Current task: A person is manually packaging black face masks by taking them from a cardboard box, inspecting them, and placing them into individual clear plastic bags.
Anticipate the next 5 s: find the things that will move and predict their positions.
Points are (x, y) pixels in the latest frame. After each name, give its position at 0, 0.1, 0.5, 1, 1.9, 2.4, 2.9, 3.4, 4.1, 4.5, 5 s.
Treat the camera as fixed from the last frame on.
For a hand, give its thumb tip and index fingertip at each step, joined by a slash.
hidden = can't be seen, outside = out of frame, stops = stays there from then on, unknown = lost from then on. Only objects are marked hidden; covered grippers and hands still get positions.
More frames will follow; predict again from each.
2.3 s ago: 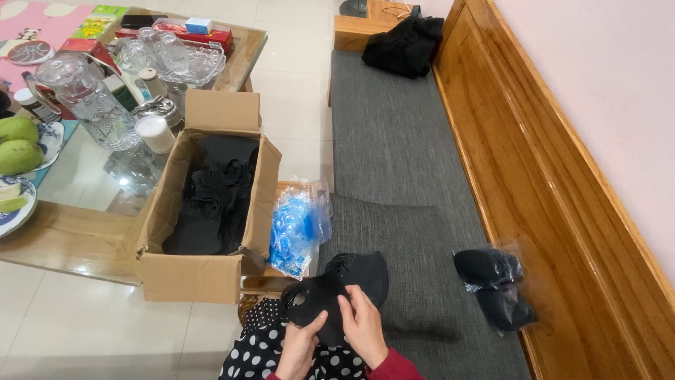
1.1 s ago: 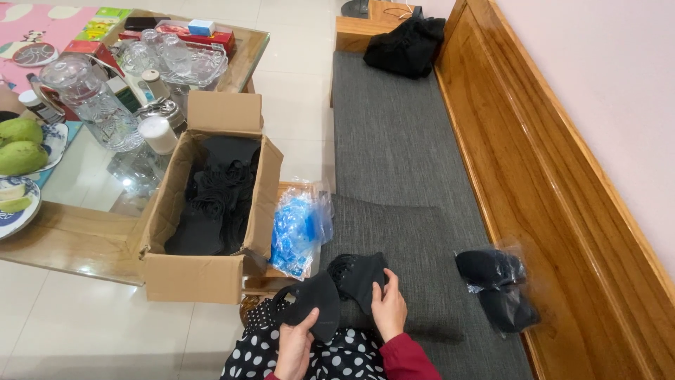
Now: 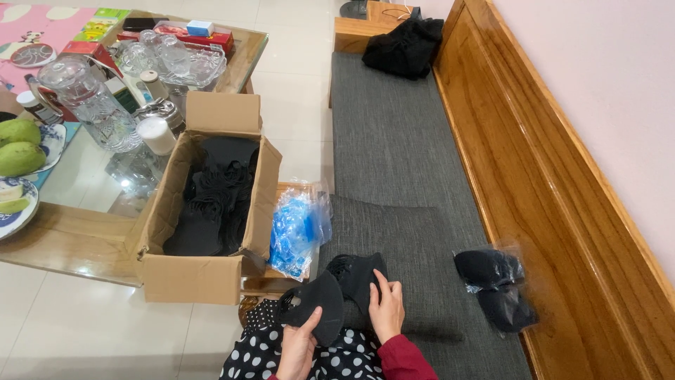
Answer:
black face mask: hidden hidden hidden (325, 313) (337, 289) (359, 281) (358, 280) (357, 278) (358, 278) (360, 271) (360, 271)
left hand: (318, 309)/(311, 298) (318, 308)/(312, 299) (324, 311)/(316, 300) (331, 314)/(326, 301) (318, 310)/(321, 309) (315, 311)/(309, 321) (318, 311)/(315, 314) (320, 312)/(318, 307) (322, 310)/(321, 311) (327, 313)/(324, 305) (319, 309)/(316, 301)
right hand: (373, 285)/(375, 271) (373, 286)/(375, 271) (370, 282)/(373, 267) (341, 293)/(339, 278) (366, 285)/(362, 278) (376, 281)/(379, 274) (375, 284)/(381, 272) (373, 284)/(378, 271) (374, 280)/(381, 267) (337, 294)/(335, 280) (332, 307)/(330, 297)

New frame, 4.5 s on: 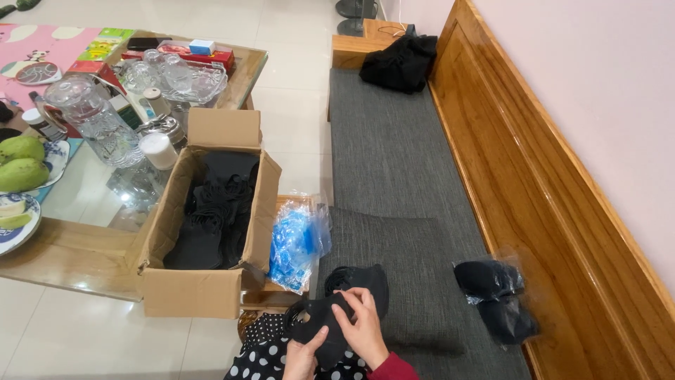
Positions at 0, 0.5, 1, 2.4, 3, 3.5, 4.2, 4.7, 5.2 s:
stack of black face masks: (322, 326) (315, 331) (312, 327) (312, 320) (313, 318) (318, 320) (318, 325) (316, 332) (309, 321)
black face mask: (324, 322) (316, 316) (327, 306) (357, 292) (357, 291) (357, 285) (357, 285) (357, 285) hidden
black face mask: hidden hidden hidden hidden hidden hidden (320, 321) (319, 311) (350, 290)
left hand: (326, 326)/(323, 318) (318, 322)/(315, 314) (316, 326)/(294, 345) (315, 322)/(313, 319) (313, 319)/(287, 345) (318, 320)/(299, 341) (322, 323)/(321, 322) (323, 326)/(313, 326) (311, 325)/(290, 342)
right hand: (335, 307)/(334, 292) (331, 320)/(329, 309) (355, 305)/(343, 304) (375, 293)/(380, 277) (375, 293)/(378, 278) (366, 290)/(364, 280) (332, 312)/(334, 306) (338, 310)/(336, 309) (365, 288)/(368, 298)

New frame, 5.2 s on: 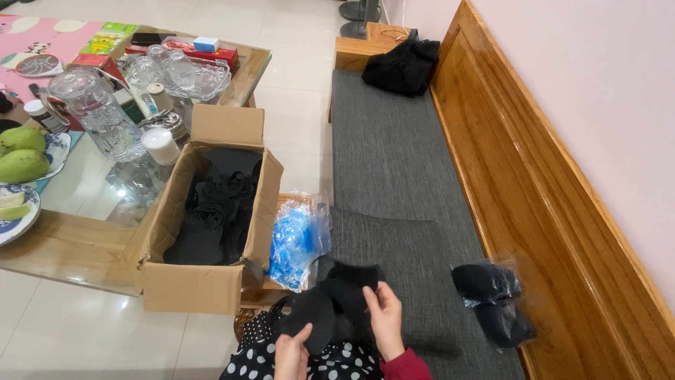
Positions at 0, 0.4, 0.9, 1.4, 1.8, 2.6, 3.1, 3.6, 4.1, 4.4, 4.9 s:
stack of black face masks: (308, 320) (309, 317) (310, 317) (311, 314) (312, 314) (320, 327) (313, 330) (309, 326) (301, 314) (305, 315) (311, 316)
black face mask: hidden hidden hidden hidden hidden (323, 323) (320, 310) (320, 308) (353, 291) stops
left hand: (309, 324)/(288, 340) (309, 322)/(285, 343) (311, 322)/(286, 342) (313, 320)/(296, 335) (312, 320)/(286, 343) (327, 326)/(310, 337) (318, 322)/(314, 312) (315, 323)/(314, 312) (302, 319)/(283, 340) (306, 320)/(284, 340) (312, 320)/(288, 339)
right hand: (365, 289)/(367, 298) (372, 296)/(378, 284) (371, 297)/(378, 283) (370, 297)/(380, 279) (370, 297)/(380, 278) (339, 305)/(336, 297) (329, 322)/(334, 313) (337, 314)/(330, 313) (370, 295)/(368, 296) (369, 298)/(373, 292) (368, 299)/(375, 284)

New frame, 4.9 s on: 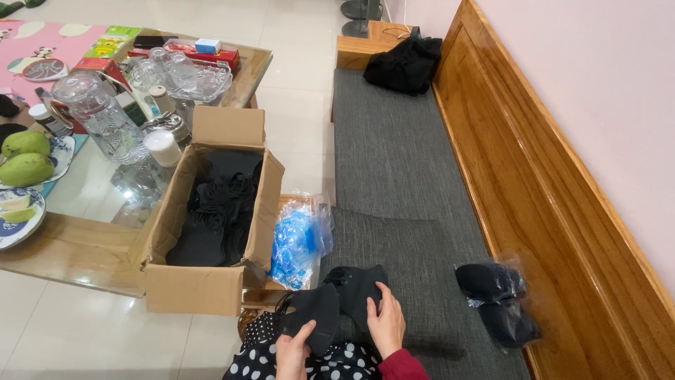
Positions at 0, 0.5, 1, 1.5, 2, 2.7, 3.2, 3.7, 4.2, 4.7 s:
stack of black face masks: (313, 316) (318, 314) (320, 317) (324, 326) (324, 328) (318, 327) (302, 313) (309, 314) (313, 316) (315, 316)
black face mask: hidden hidden hidden hidden (325, 324) (327, 305) (355, 290) stops
left hand: (314, 320)/(290, 339) (318, 319)/(315, 313) (318, 322)/(314, 316) (326, 325)/(316, 312) (327, 325)/(323, 317) (323, 323)/(317, 314) (304, 318)/(300, 312) (309, 319)/(305, 311) (312, 320)/(309, 313) (314, 319)/(299, 334)
right hand: (371, 299)/(377, 283) (370, 300)/(375, 285) (372, 293)/(376, 279) (342, 299)/(343, 284) (342, 304)/(339, 296) (343, 306)/(343, 304) (375, 289)/(376, 284) (374, 295)/(380, 282) (372, 295)/(375, 282) (371, 295)/(374, 282)

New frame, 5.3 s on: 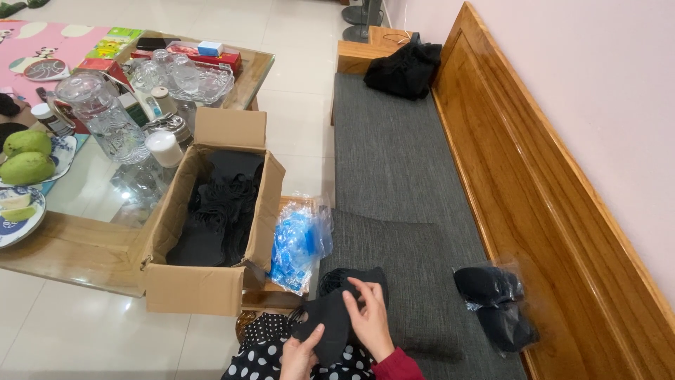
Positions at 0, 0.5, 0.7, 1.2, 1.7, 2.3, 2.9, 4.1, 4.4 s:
stack of black face masks: (322, 324) (321, 331) (314, 331) (313, 331) (304, 314) (309, 317) (311, 318) stops
black face mask: hidden (323, 326) (318, 314) (321, 305) (354, 292) stops
left hand: (322, 325)/(322, 320) (324, 326)/(319, 328) (316, 322)/(314, 319) (319, 324)/(314, 323) (306, 320)/(302, 313) (310, 323)/(306, 316) (312, 323)/(298, 334) (313, 323)/(306, 328) (315, 324)/(307, 323)
right hand: (346, 295)/(348, 280) (335, 308)/(332, 299) (329, 321)/(330, 303) (340, 313)/(335, 310) (375, 293)/(377, 291) (374, 299)/(380, 286) (371, 300)/(373, 285) stops

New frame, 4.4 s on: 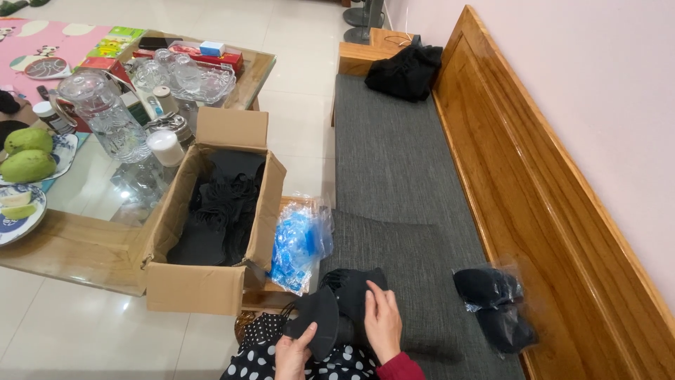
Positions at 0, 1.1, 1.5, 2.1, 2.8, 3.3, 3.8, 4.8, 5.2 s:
stack of black face masks: (314, 320) (312, 330) (307, 330) (308, 318) (310, 317) (312, 317) (310, 317) (319, 325) (351, 293)
black face mask: hidden (318, 313) (318, 307) (355, 293) (355, 293) (356, 293) (355, 293) (355, 290) hidden
left hand: (314, 324)/(307, 323) (317, 324)/(310, 323) (311, 325)/(307, 319) (308, 325)/(305, 322) (311, 325)/(304, 316) (312, 324)/(307, 319) (310, 323)/(305, 316) (323, 328)/(315, 326) (325, 332)/(310, 320)
right hand: (370, 295)/(368, 283) (325, 325)/(331, 321) (344, 316)/(334, 312) (374, 297)/(375, 294) (372, 300)/(376, 284) (371, 300)/(375, 284) (372, 300)/(376, 284) (330, 319)/(325, 314) (367, 288)/(367, 280)

